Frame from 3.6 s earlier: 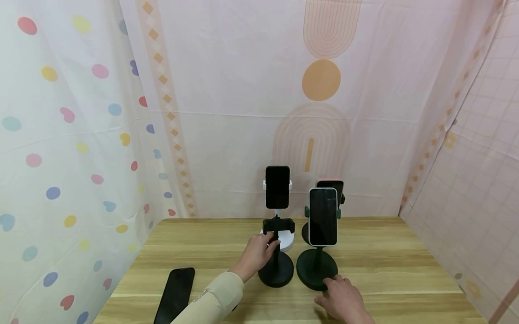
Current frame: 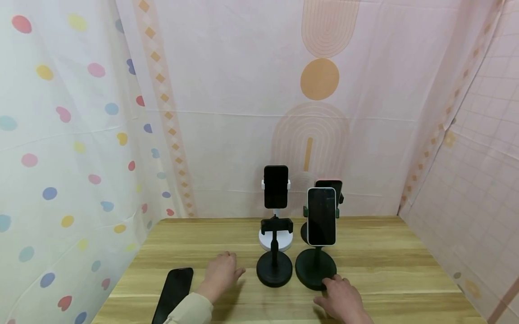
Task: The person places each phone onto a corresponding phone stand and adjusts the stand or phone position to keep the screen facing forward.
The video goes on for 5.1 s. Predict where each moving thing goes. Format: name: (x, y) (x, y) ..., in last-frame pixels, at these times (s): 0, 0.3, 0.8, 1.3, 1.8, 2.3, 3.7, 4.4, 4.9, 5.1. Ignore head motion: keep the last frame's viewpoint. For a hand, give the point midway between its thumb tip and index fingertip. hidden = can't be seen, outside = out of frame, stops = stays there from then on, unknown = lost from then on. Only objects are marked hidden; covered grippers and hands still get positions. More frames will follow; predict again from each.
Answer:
black smartphone: (173, 296) (173, 296) (173, 296) (173, 296) (176, 294) (176, 294) (193, 281) (204, 272) (214, 260) (217, 256)
left hand: (228, 266) (217, 270) (194, 275) (175, 284) (177, 296) (176, 296) (185, 284) (194, 277) (203, 263) (206, 259)
right hand: (305, 291) (305, 291) (306, 291) (306, 291) (306, 292) (306, 292) (306, 293) (306, 292) (304, 284) (302, 278)

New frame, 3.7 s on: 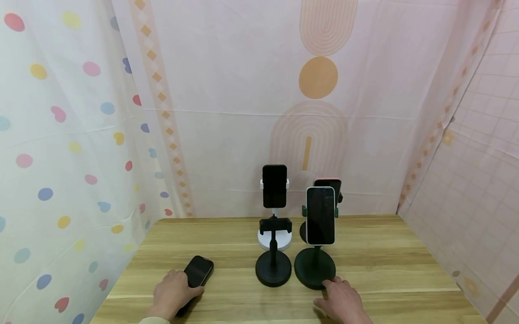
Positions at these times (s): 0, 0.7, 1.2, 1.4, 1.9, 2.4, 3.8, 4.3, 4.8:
black smartphone: (191, 283) (203, 273) (212, 261) (215, 257) (222, 249) (226, 245) (228, 234) (238, 232) (258, 237)
left hand: (184, 285) (193, 277) (201, 264) (205, 260) (211, 251) (215, 246) (216, 233) (227, 230) (245, 235)
right hand: (305, 293) (305, 292) (303, 284) (301, 278) (294, 262) (282, 238) (261, 226) stops

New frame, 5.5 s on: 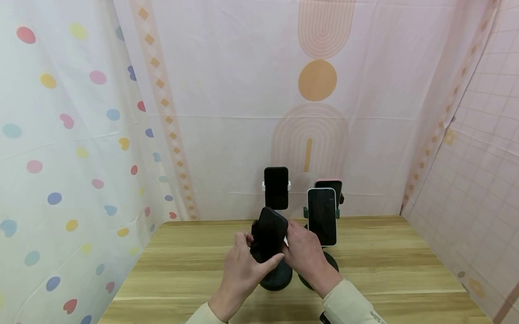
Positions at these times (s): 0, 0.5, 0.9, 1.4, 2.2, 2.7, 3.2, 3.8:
black phone stand: (277, 270) (276, 264) (276, 261) (276, 259) (275, 265) stops
left hand: (255, 246) (251, 242) (248, 241) (247, 237) (241, 224) stops
right hand: (267, 233) (262, 232) (261, 231) (262, 231) (265, 223) (270, 218) stops

